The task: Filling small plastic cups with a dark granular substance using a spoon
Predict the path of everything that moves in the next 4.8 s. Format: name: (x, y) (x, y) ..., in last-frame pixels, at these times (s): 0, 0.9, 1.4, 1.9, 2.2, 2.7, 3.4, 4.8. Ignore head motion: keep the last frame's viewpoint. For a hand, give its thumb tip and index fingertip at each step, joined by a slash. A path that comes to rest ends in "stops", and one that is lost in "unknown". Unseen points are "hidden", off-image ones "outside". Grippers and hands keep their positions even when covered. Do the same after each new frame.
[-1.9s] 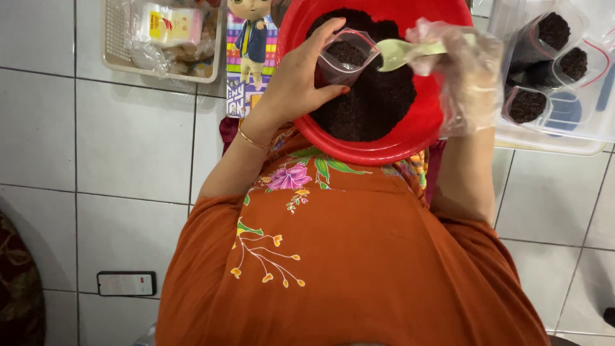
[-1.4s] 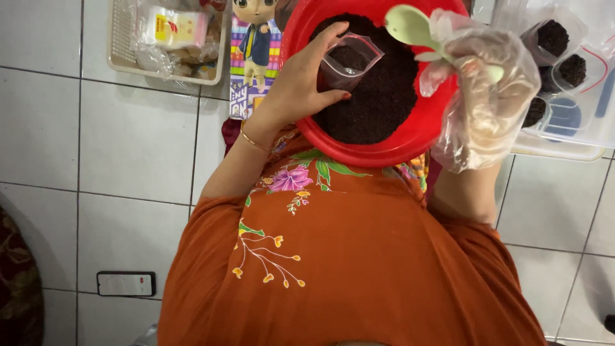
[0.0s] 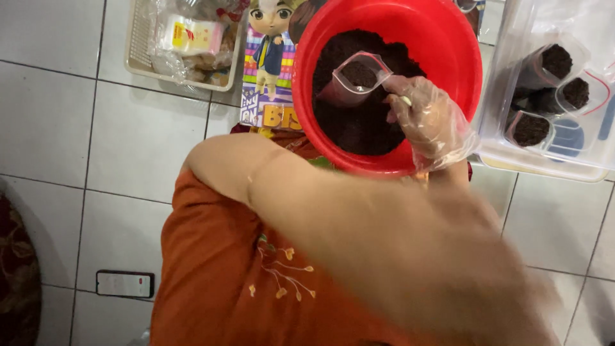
pale green plastic spoon: (400, 102) (425, 58) (440, 63) (436, 84) (407, 103) (447, 74) (415, 111) (373, 136)
left hand: (425, 205)/(479, 207) (353, 116)/(342, 27) (364, 115)/(362, 36) (357, 121)/(358, 39) (358, 115)/(359, 37) (357, 111)/(357, 38) (356, 111)/(358, 42) (359, 109)/(360, 50)
right hand: (390, 100)/(385, 94) (443, 45)/(429, 48) (473, 49)/(458, 55) (450, 76)/(440, 75) (421, 90)/(402, 93) (485, 77)/(472, 78) (432, 93)/(414, 101) (379, 126)/(366, 128)

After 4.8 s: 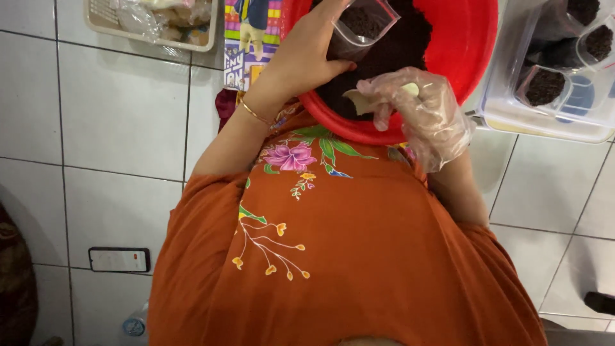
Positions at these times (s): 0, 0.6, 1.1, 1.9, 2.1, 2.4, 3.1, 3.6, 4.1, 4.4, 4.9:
pale green plastic spoon: (375, 97) (464, 20) (401, 77) (493, 13) (466, 17) (433, 54) (454, 64) (475, 21) (382, 96) (394, 89) (470, 11)
clear plastic zip pouch of dark granules: (360, 28) (357, 32) (367, 24) (369, 41) (368, 37) stops
left hand: (358, 67)/outside (357, 73)/outside (360, 65)/outside (370, 72)/(388, 2) (369, 69)/outside (370, 66)/outside (366, 71)/(379, 3) (366, 74)/(376, 3) (365, 71)/outside (366, 69)/outside (367, 72)/(377, 3)
right hand: (383, 84)/(368, 88) (515, 21)/(499, 26) (404, 69)/(383, 76) outside/(526, 12) (502, 26)/(469, 36) (451, 39)/(422, 38) (520, 40)/(485, 47) (507, 38)/(484, 41) (381, 84)/(370, 84) (425, 71)/(398, 78) (546, 6)/(507, 24)

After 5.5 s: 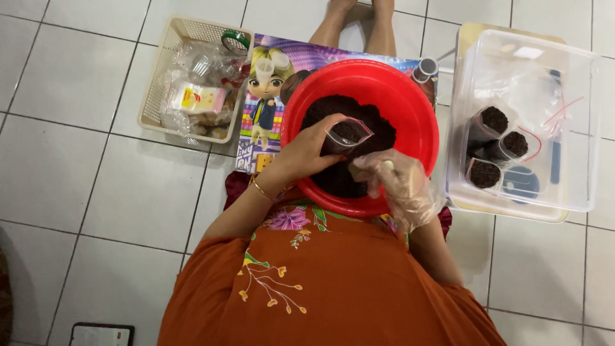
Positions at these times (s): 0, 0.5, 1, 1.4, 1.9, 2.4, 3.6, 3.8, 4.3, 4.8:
pale green plastic spoon: (369, 170) (399, 152) (399, 156) (350, 177) (405, 149) (409, 151) (403, 136) (385, 158) (359, 174) (359, 178)
left hand: (346, 161)/(349, 116) (347, 161)/(350, 114) (345, 163)/(348, 116) (345, 160)/(350, 115) (346, 161)/(348, 116) (345, 160)/(347, 115) (345, 162)/(345, 115) (348, 161)/(346, 113) (348, 150)/(347, 114) (347, 147)/(346, 116)
right hand: (369, 160)/(360, 165) (441, 135)/(426, 141) (418, 156)/(405, 155) (346, 171)/(335, 176) (442, 136)/(429, 145) (428, 159)/(412, 151) (428, 142)/(414, 145) (403, 149)/(394, 156) (359, 168)/(354, 166) (372, 167)/(363, 168)

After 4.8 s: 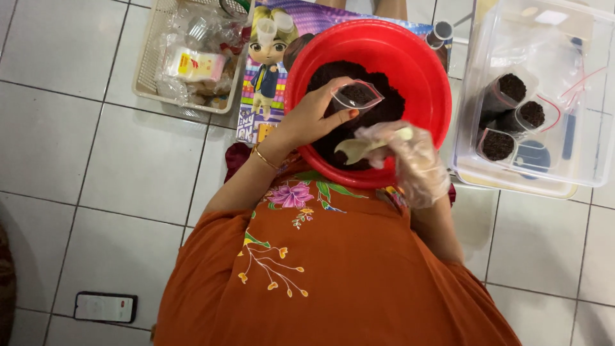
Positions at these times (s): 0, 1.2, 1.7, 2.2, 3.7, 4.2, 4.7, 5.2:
pale green plastic spoon: (369, 145) (377, 145) (421, 102) (401, 126) (371, 143) (414, 105) (399, 121) (358, 146)
right hand: (384, 133)/(373, 136) (378, 133)/(372, 141) (455, 92)/(440, 93) (405, 117)/(395, 118) (369, 131)/(356, 135) (454, 97)/(437, 110) (405, 132)/(389, 148) (378, 128)/(368, 105)

